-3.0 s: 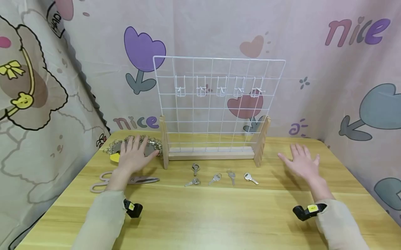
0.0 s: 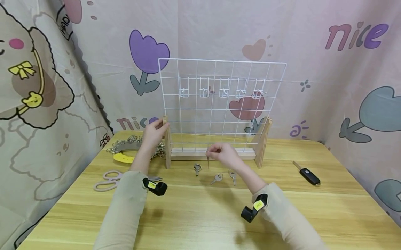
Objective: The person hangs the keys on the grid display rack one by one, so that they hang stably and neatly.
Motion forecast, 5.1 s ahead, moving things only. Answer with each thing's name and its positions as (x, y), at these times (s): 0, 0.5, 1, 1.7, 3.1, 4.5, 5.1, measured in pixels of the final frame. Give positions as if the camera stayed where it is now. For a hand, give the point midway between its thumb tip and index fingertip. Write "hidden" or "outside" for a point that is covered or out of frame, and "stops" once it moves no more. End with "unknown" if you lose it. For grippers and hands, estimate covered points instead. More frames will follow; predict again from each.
silver key with small ring: (208, 159) (202, 132) (184, 106) (184, 101) stops
right hand: (203, 155) (196, 122) (178, 95) (179, 90) (198, 157) (198, 166) (198, 164)

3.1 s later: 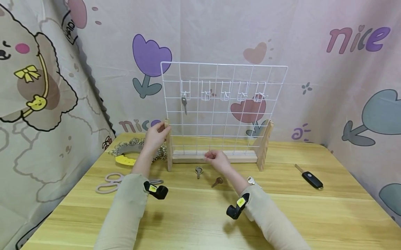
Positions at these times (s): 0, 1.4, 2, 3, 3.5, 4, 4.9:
small key with large ring: (199, 172) (201, 170) (202, 168) (209, 154) (210, 149) (210, 141) (204, 106)
right hand: (200, 159) (199, 168) (200, 166) (204, 153) (207, 149) (205, 135) (201, 100)

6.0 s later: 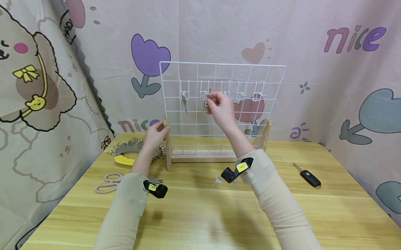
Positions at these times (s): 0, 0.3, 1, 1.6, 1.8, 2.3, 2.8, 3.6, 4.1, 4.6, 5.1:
silver key with thin ring: (217, 181) (217, 181) (217, 181) (217, 181) (217, 181) (217, 182) (216, 182) (216, 184) (218, 188) (222, 180) (227, 160)
right hand: (203, 98) (206, 103) (222, 145) (218, 173) (217, 176) (217, 180) (216, 181) (217, 183) (215, 184) (219, 174) (224, 157)

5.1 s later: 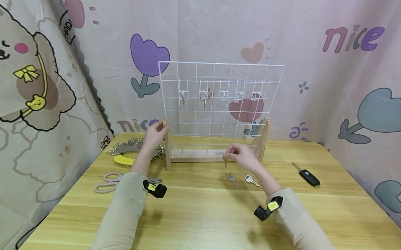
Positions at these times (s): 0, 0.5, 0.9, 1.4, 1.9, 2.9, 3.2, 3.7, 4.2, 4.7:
silver key with thin ring: (226, 160) (229, 147) (230, 136) (228, 118) (226, 107) (223, 105) stops
right hand: (223, 156) (227, 139) (228, 129) (227, 108) (225, 96) (226, 108) (230, 127) (231, 158) (226, 173) (224, 177)

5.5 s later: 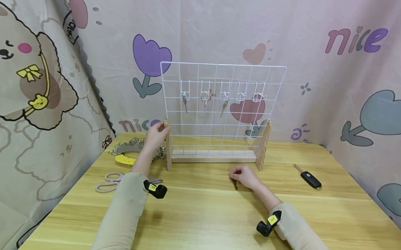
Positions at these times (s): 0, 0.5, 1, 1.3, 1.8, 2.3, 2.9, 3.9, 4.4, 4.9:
dull silver key with ring: (235, 183) (234, 181) (238, 170) (242, 158) (243, 137) (244, 117) (244, 105) stops
right hand: (228, 177) (230, 175) (236, 164) (239, 152) (241, 128) (242, 106) (244, 93) (242, 110) (243, 139) (248, 162)

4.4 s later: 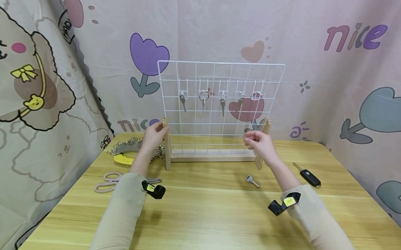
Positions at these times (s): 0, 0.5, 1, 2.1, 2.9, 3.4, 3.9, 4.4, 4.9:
shiny silver key: (252, 181) (252, 181) (252, 181) (253, 183) (249, 173) (257, 149) (264, 125) (267, 106) (261, 104)
right hand: (242, 138) (247, 161) (245, 178) (245, 184) (248, 169) (255, 142) (262, 115) (264, 94) (260, 94)

